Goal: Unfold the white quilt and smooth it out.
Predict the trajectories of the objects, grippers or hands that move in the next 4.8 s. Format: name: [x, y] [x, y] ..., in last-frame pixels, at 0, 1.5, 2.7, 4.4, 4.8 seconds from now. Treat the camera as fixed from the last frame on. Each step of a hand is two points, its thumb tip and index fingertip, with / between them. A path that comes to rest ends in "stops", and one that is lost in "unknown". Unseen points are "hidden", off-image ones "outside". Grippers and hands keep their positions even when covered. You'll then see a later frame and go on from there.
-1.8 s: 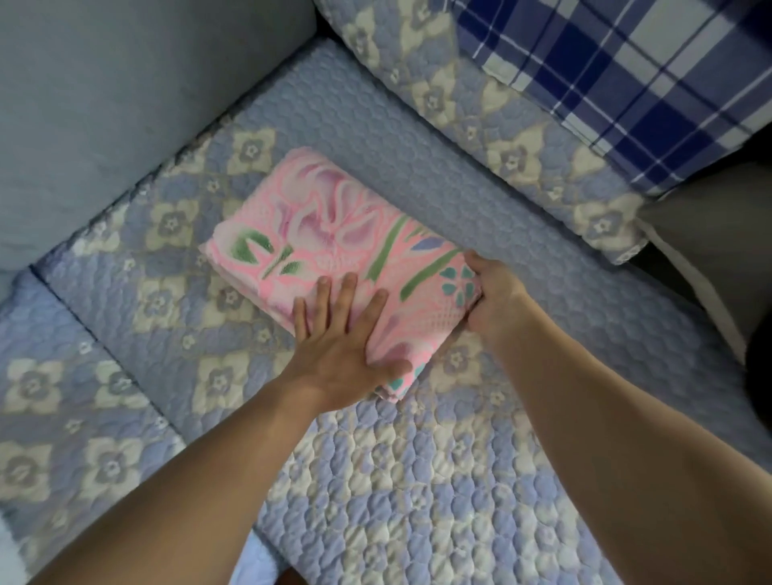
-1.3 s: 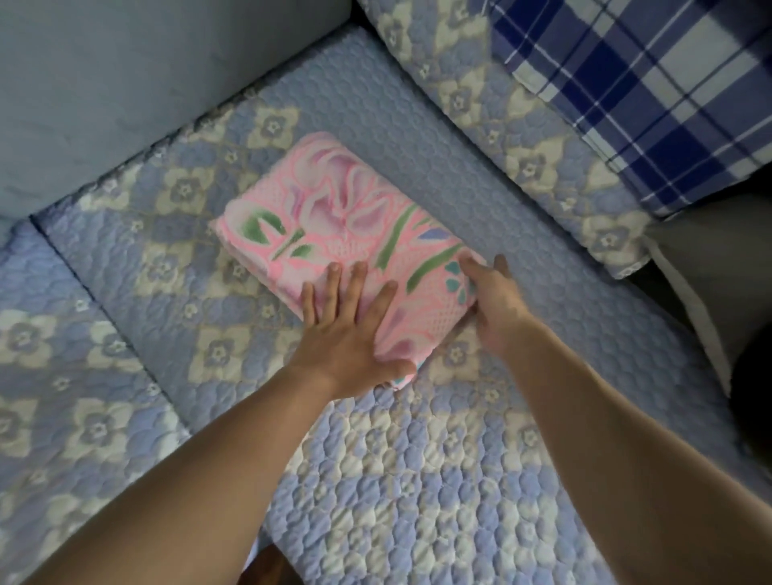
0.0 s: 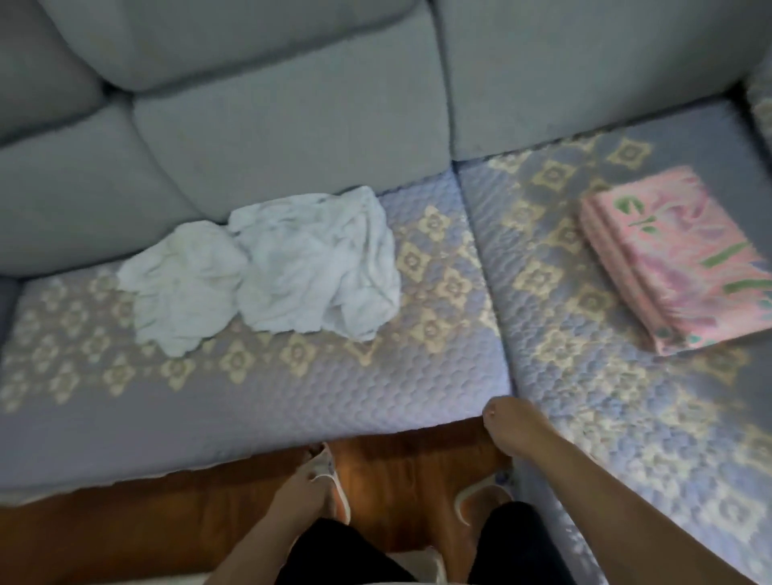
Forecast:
white floral lace quilt: [271, 268] [202, 288] [37, 311] [210, 382] [143, 262]
left hand: [328, 481]/[323, 480] [79, 406]/[93, 404] outside unknown
right hand: [494, 414]/[492, 425] [237, 391]/[256, 395] [116, 248]/[136, 254] [309, 529]/[313, 497] unknown

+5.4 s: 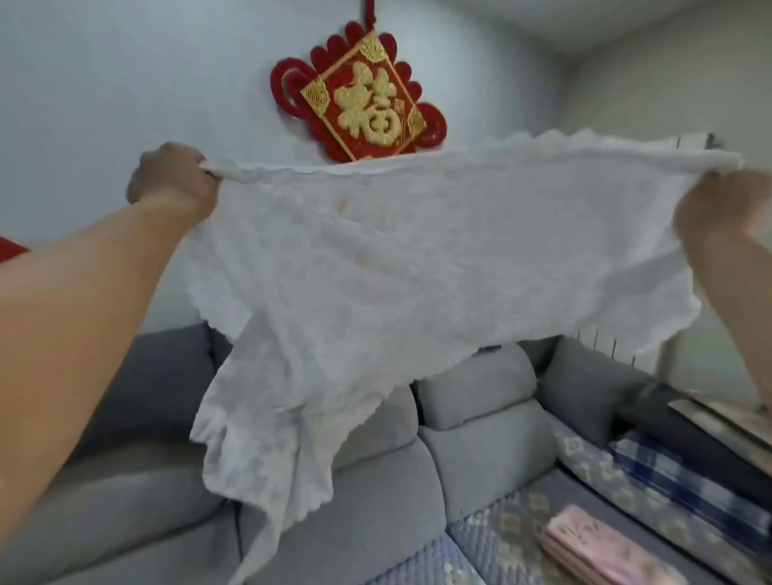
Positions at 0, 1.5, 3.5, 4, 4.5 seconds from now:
white floral lace quilt: [398, 277] outside hidden hidden [447, 498]
left hand: [214, 170]/[201, 179] outside unknown
right hand: [681, 186]/[684, 212] [430, 452]/[414, 453] unknown

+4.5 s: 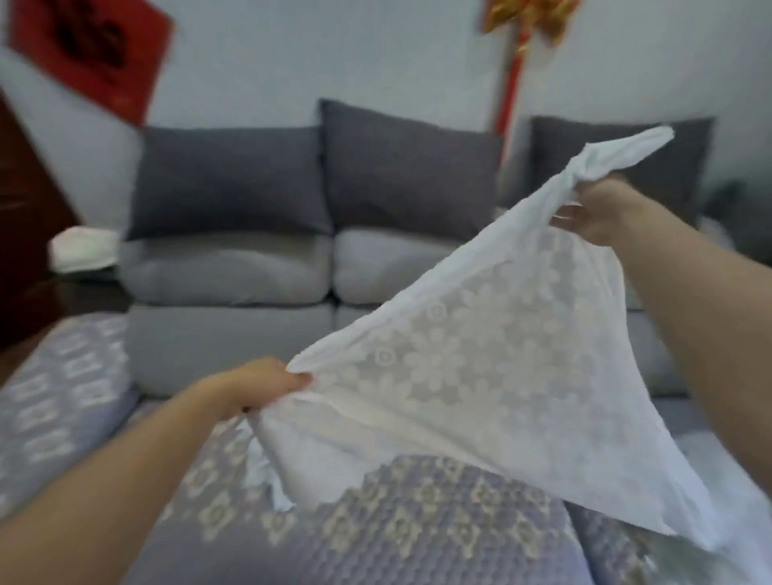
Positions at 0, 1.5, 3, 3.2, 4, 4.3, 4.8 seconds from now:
white floral lace quilt: [507, 374] [6, 464] [322, 502] [322, 502] [322, 502] [490, 543] [542, 479]
left hand: [313, 377]/[292, 401] outside [205, 573]/[212, 576] [262, 537]/[262, 544] [507, 493]/[507, 501] [522, 489]/[520, 492] [546, 445]/[539, 447]
right hand: [564, 171]/[556, 170] [49, 316]/[58, 320] unknown

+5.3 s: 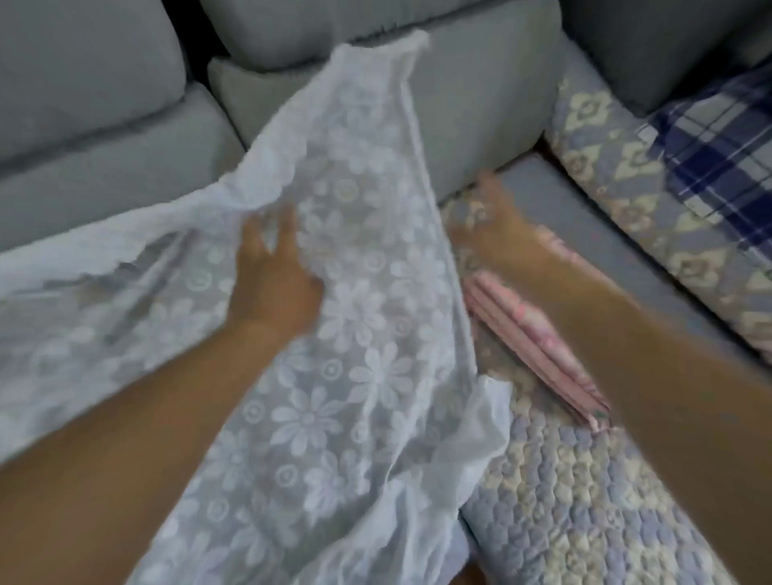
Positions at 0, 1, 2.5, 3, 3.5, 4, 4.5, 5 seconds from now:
white floral lace quilt: [314, 362] [348, 418] [389, 467] [366, 461] [351, 454] [271, 534] outside outside
left hand: [315, 275]/[279, 214] [418, 480]/[422, 460] [363, 450]/[366, 409] outside outside outside outside outside
right hand: [439, 233]/[458, 199] outside/[650, 573] [624, 540]/[656, 503] [681, 582]/outside [653, 513]/[657, 507] outside outside outside

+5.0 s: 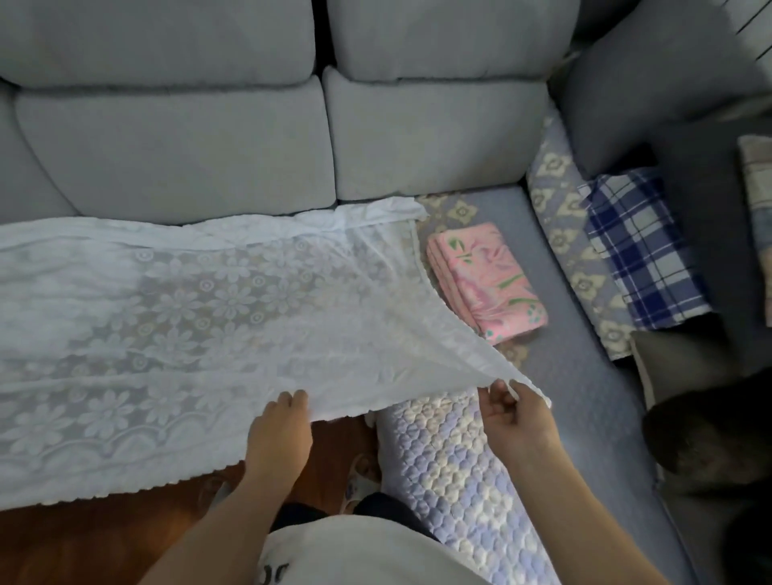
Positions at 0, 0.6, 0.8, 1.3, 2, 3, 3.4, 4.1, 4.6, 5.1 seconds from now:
white floral lace quilt: [223, 338] [7, 378] outside outside outside outside outside outside outside outside
left hand: [297, 428]/[298, 418] [120, 577]/[125, 575] outside outside outside outside outside outside outside outside
right hand: [505, 382]/[506, 378] [356, 365]/[360, 378] [115, 378]/[148, 389] outside outside outside outside outside outside outside

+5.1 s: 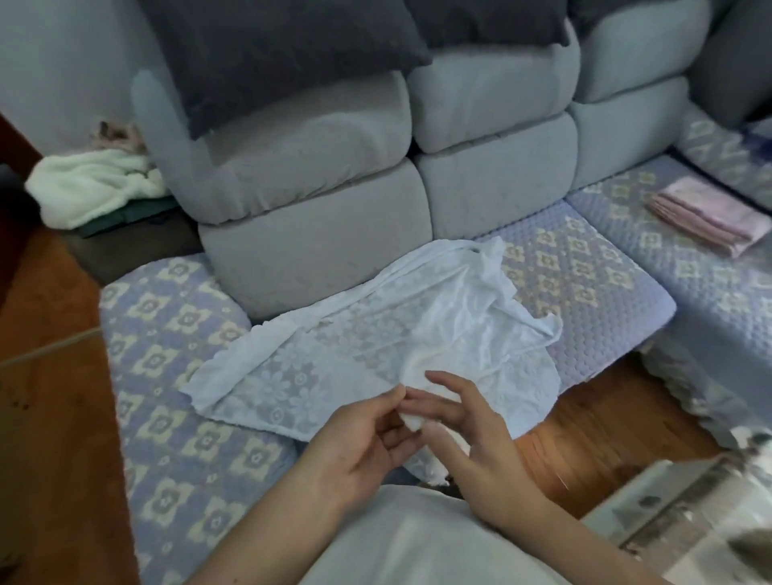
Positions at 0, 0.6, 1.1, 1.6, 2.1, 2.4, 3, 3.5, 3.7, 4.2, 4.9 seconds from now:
white floral lace quilt: [398, 344] [403, 324] [450, 280] [507, 338] [509, 332] [498, 333] [501, 334] [498, 339] [496, 329] [511, 291] outside
left hand: [406, 392]/[422, 401] [418, 372]/[420, 387] [524, 326]/[521, 333] [583, 256]/[552, 277] [554, 239]/[563, 245] [568, 224]/[561, 222] [596, 229]/[601, 230] [584, 251]/[533, 271] [563, 210]/[524, 243] [508, 183]/[481, 223] outside
right hand: [420, 421]/[425, 375] [468, 398]/[448, 388] [588, 246]/[566, 266] [647, 177]/[672, 227] [664, 178]/[645, 200] [670, 178]/[654, 189] [661, 175]/[649, 163] [678, 156]/[672, 146] [675, 152]/[671, 139] [763, 31]/[744, 30] unknown

